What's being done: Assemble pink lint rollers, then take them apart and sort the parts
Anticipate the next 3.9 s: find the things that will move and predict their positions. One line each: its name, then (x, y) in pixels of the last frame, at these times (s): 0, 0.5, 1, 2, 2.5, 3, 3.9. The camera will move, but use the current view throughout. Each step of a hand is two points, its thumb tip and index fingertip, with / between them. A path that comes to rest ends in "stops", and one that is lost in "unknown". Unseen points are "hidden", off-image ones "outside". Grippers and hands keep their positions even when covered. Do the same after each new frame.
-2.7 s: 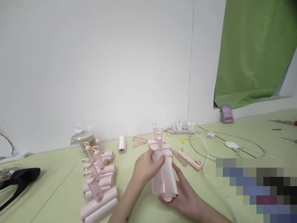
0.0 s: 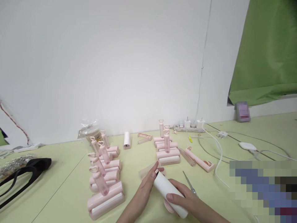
white lint roll: (170, 195) (165, 191) (160, 178) (162, 184) (148, 189) (147, 182) (154, 168)
pink round end cap: (168, 206) (165, 206) (172, 177) (156, 196) (148, 207) (149, 197) hidden
pink roller frame: (200, 160) (200, 160) (200, 160) (200, 160) (200, 160) (203, 145) (163, 167)
left hand: (154, 171)/(157, 162) (155, 173)/(155, 166) (152, 169)/(154, 167) (161, 175)/(169, 181) (146, 169)/(152, 173) (144, 165)/(148, 169) (158, 156)/(148, 148)
right hand: (166, 192)/(161, 187) (168, 177)/(161, 190) (179, 188)/(170, 174) (171, 212)/(158, 197) (194, 154)/(189, 152) (198, 137)/(193, 139) (159, 154)/(155, 149)

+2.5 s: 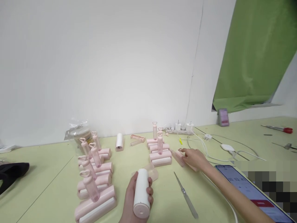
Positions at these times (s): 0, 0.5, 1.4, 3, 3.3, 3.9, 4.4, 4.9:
white lint roll: (142, 192) (142, 185) (149, 170) (155, 210) (158, 189) (152, 195) (159, 207) (158, 206)
translucent roller cover: (152, 173) (152, 173) (152, 173) (152, 173) (152, 173) (159, 208) (161, 212) (159, 212)
pink round end cap: (142, 211) (143, 200) hidden hidden hidden hidden hidden hidden
pink roller frame: (189, 161) (193, 147) (158, 169) (166, 204) (165, 185) (155, 186) (158, 196) (158, 196)
translucent pink handle: (178, 159) (178, 159) (178, 159) (178, 159) (178, 159) (178, 159) (179, 155) (179, 151)
left hand: (140, 171)/(146, 175) (138, 167)/(142, 171) (153, 158)/(142, 150) unknown
right hand: (184, 155)/(180, 153) (189, 140)/(184, 142) (154, 156)/(150, 151) outside/(165, 208) (163, 192)/(157, 173) (159, 196)/(151, 178) (171, 163)/(169, 162) (184, 156)/(179, 152)

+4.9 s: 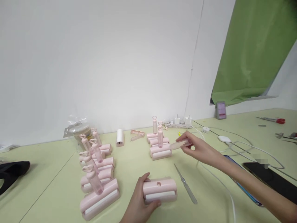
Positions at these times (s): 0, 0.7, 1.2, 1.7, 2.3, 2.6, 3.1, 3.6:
white lint roll: (160, 196) (160, 197) (160, 197) (166, 200) stops
translucent roller cover: (161, 201) (163, 202) (162, 202) (166, 204) stops
pink roller frame: (160, 186) (159, 188) (160, 188) (167, 192) stops
translucent pink handle: (179, 144) (161, 176) (158, 175) (158, 176) (163, 174) (160, 175) stops
pink heart-loop cap: (191, 153) (191, 153) (191, 153) (181, 155) (163, 158) (159, 160) stops
left hand: (156, 203)/(148, 176) (156, 205)/(149, 179) (158, 203)/(149, 177) (156, 194)/(139, 161) (169, 174)/(165, 171) (155, 165)/(166, 178) (159, 163)/(163, 176) (156, 164)/(160, 173)
right hand: (183, 149)/(179, 145) (166, 179)/(159, 175) (154, 176)/(157, 176) (185, 150)/(185, 149) (163, 165)/(162, 161) (160, 165)/(157, 165) (158, 166)/(158, 167) (157, 165)/(149, 168)

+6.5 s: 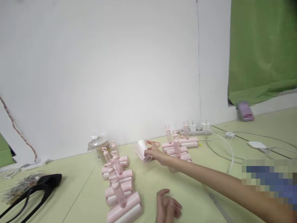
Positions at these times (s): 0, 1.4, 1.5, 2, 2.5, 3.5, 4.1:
white lint roll: (143, 149) (207, 176) (204, 179) (200, 189) (197, 203) (180, 179) (172, 187)
translucent roller cover: (142, 155) (177, 183) (174, 180) (180, 179) stops
pink round end cap: hidden (191, 181) (188, 183) (175, 187) (181, 188) hidden hidden
pink round end cap: hidden (194, 181) (191, 185) (182, 190) (187, 222) hidden (173, 208)
left hand: (166, 193)/(163, 188) (176, 188)/(162, 176) (172, 185)/(156, 173) (175, 185)/(172, 177) (176, 186)/(183, 182) (170, 174)/(175, 174) (168, 174)/(181, 178)
right hand: (144, 153)/(143, 149) (198, 165)/(186, 164) (196, 168)/(185, 168) (188, 177)/(183, 185) (184, 196)/(181, 215) (193, 200)/(179, 185) (190, 222)/outside

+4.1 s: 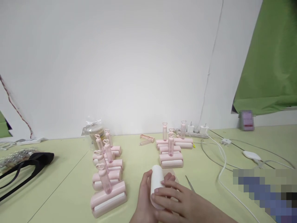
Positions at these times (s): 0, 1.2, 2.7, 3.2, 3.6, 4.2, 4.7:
white lint roll: (157, 183) (145, 180) (169, 209) outside (164, 196) (165, 171) (168, 189)
translucent roller cover: (169, 175) (169, 175) (169, 175) (169, 175) (169, 175) (169, 175) (172, 197)
pink round end cap: (155, 201) (148, 192) hidden hidden hidden hidden hidden
pink roller frame: (147, 138) (144, 142) (179, 205) (188, 221) (174, 192) (166, 160) (168, 180)
left hand: (156, 169)/(169, 174) (142, 164)/(143, 166) outside/(171, 192) outside/(186, 218) (173, 208)/(162, 175) (158, 189)/(147, 160) (165, 197)/(153, 164)
right hand: (169, 218)/(150, 220) (140, 142)/(141, 140) (183, 213)/(181, 209) outside (178, 207)/(169, 192) (166, 164)/(163, 155) (169, 183)/(162, 177)

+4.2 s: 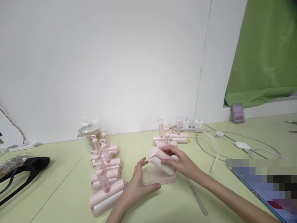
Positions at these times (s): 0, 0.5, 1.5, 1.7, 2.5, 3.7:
white lint roll: (161, 166) (164, 183) (172, 187) (172, 187) (173, 187) (175, 194)
translucent roller cover: (162, 177) (169, 190) (173, 191) (173, 191) (174, 191) (174, 199)
pink roller frame: (162, 155) (164, 174) (172, 179) (172, 179) (168, 181) (170, 184)
translucent pink handle: (136, 185) (136, 185) (158, 156) (168, 154) (168, 165) (168, 171)
left hand: (156, 184)/(145, 157) (163, 191)/(151, 161) (159, 157)/(152, 146) (169, 149)/(159, 150) (167, 189)/(165, 176) (167, 189)/(159, 175)
right hand: (162, 160)/(159, 151) (166, 178)/(160, 172) (171, 161)/(167, 144) (168, 158)/(167, 137) (170, 175)/(168, 170) (174, 182)/(171, 178)

